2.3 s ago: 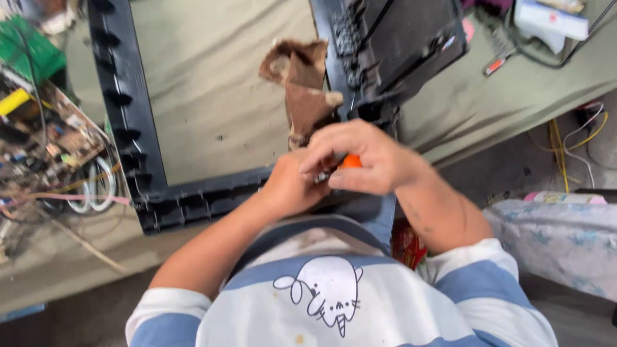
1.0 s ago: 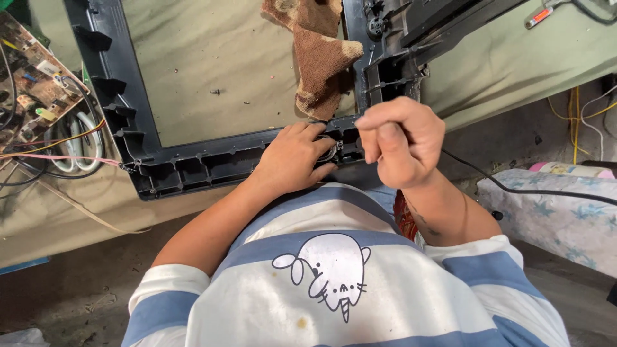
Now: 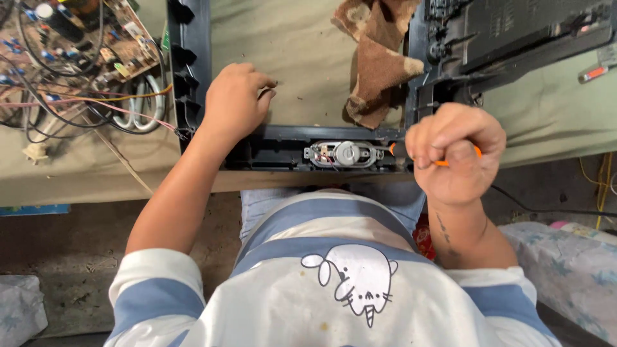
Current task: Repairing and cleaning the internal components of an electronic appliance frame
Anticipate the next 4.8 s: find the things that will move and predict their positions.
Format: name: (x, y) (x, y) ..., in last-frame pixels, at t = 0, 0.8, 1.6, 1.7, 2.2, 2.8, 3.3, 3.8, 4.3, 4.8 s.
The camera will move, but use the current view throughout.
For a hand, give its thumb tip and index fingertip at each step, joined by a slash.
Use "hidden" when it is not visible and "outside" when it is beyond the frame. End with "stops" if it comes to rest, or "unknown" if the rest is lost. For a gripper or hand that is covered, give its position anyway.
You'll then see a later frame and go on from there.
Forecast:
orange and black screwdriver: (432, 152) (450, 147) (450, 146) (446, 142) (442, 135) (441, 128) (425, 117) (425, 119) (379, 124) (356, 126)
left hand: (273, 93)/(274, 84) (296, 115)/(296, 110) (309, 162)/(308, 159) (309, 161)/(306, 158) (308, 154)/(305, 155) stops
right hand: (455, 146)/(439, 147) (454, 131)/(448, 142) (454, 130)/(442, 140) (450, 127)/(437, 137) (455, 122)/(444, 131) (464, 113)/(448, 123) (439, 108)/(425, 117) (439, 113)/(422, 123) (358, 126)/(349, 136) (331, 128)/(325, 136)

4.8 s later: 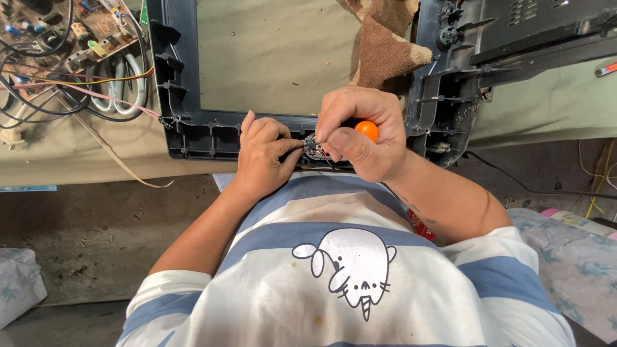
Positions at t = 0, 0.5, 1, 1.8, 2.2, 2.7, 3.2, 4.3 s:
orange and black screwdriver: (357, 133) (348, 142) (338, 133) hidden hidden (346, 144) (337, 142) (335, 110)
right hand: (329, 135)/(322, 140) (308, 158)/(309, 164) (312, 138)/(296, 144) (313, 178)/(305, 155) (337, 161)/(317, 144) (349, 155)/(328, 141) (327, 150)/(312, 139) (348, 114)/(334, 69)

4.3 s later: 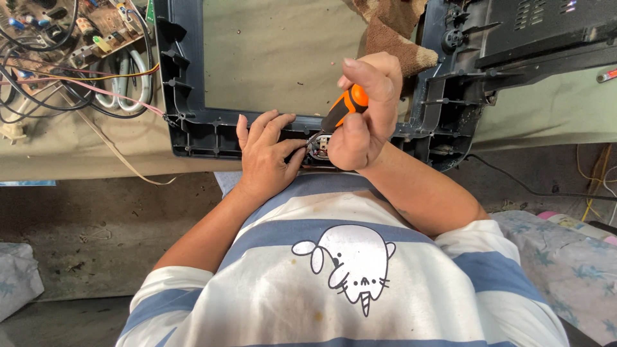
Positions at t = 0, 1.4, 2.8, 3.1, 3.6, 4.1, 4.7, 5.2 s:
orange and black screwdriver: (343, 108) (325, 178) (334, 153) (331, 180) (334, 174) (342, 181) (338, 176) (335, 173)
left hand: (306, 144)/(305, 145) (303, 150)/(303, 146) (302, 144)/(307, 143) (298, 145)/(303, 147) (289, 147)/(295, 143) (299, 147)/(296, 146) stops
right hand: (357, 113)/(344, 67) (310, 207)/(308, 167) (322, 163)/(320, 145) (340, 188)/(314, 171) (347, 193)/(305, 165) (352, 195)/(317, 173) (319, 185)/(320, 168) (317, 177)/(312, 167)

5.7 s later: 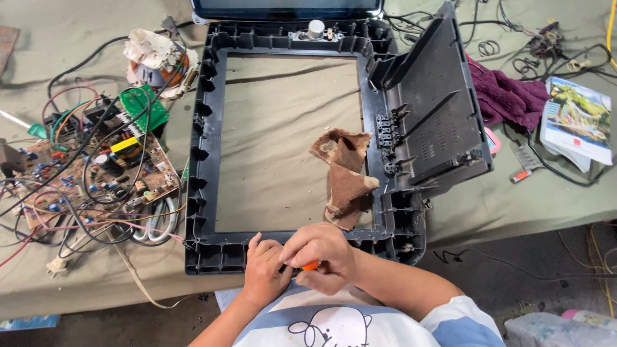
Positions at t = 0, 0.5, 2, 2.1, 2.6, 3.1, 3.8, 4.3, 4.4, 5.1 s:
orange and black screwdriver: (308, 265) (300, 259) (299, 247) (293, 246) (298, 246) (301, 242) (286, 247) hidden hidden hidden
right hand: (301, 279)/(293, 264) (281, 267)/(285, 275) (302, 244)/(282, 247) (298, 245)/(278, 244) (303, 239)/(283, 248) (283, 255)/(293, 260) (279, 248)/(248, 220) (280, 238)/(283, 260) (284, 243)/(285, 263) (279, 243)/(276, 260)

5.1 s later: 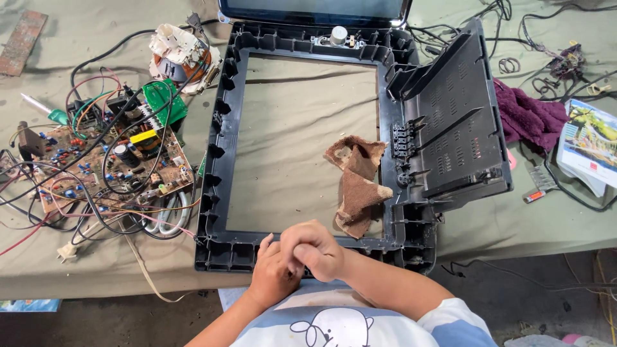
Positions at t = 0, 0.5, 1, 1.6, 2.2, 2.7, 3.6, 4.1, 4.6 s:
orange and black screwdriver: hidden (302, 255) (301, 252) (306, 249) (310, 244) (313, 246) (319, 255) stops
left hand: (296, 260)/(293, 265) (302, 258)/(299, 255) (298, 265)/(298, 253) (297, 263)/(294, 265) (301, 259)/(293, 265) (303, 260)/(299, 240) unknown
right hand: (293, 247)/(288, 264) (303, 255)/(283, 259) (279, 266)/(284, 268) (305, 248)/(286, 249) (312, 242)/(289, 247) (301, 254)/(296, 259) (308, 259)/(302, 265) (306, 260)/(300, 266) (311, 273)/(304, 278)

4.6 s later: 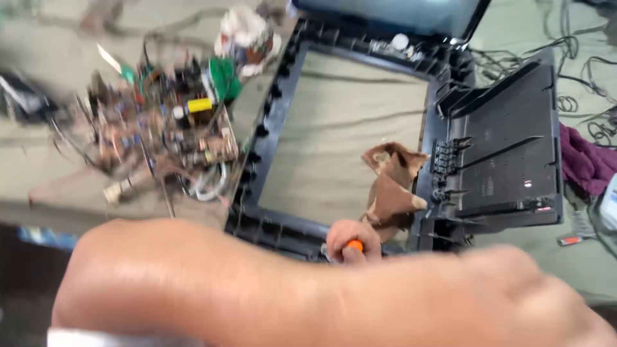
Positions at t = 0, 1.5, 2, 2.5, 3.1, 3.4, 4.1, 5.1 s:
orange and black screwdriver: (354, 247) (334, 264) (352, 246) (356, 247) (352, 256) (358, 261) (348, 231) hidden
left hand: outside (319, 269)/(321, 241) (327, 252)/(326, 250) (319, 250)/(331, 241) (335, 267)/(328, 249) (346, 274)/(337, 257) (311, 255)/(311, 247) (316, 247)/(318, 247)
right hand: (347, 258)/(336, 263) (319, 250)/(313, 269) (355, 230)/(337, 245) (352, 251)/(327, 244) (347, 258)/(343, 247) (347, 276)/(341, 258) (329, 224)/(314, 230) (311, 251)/(294, 265)

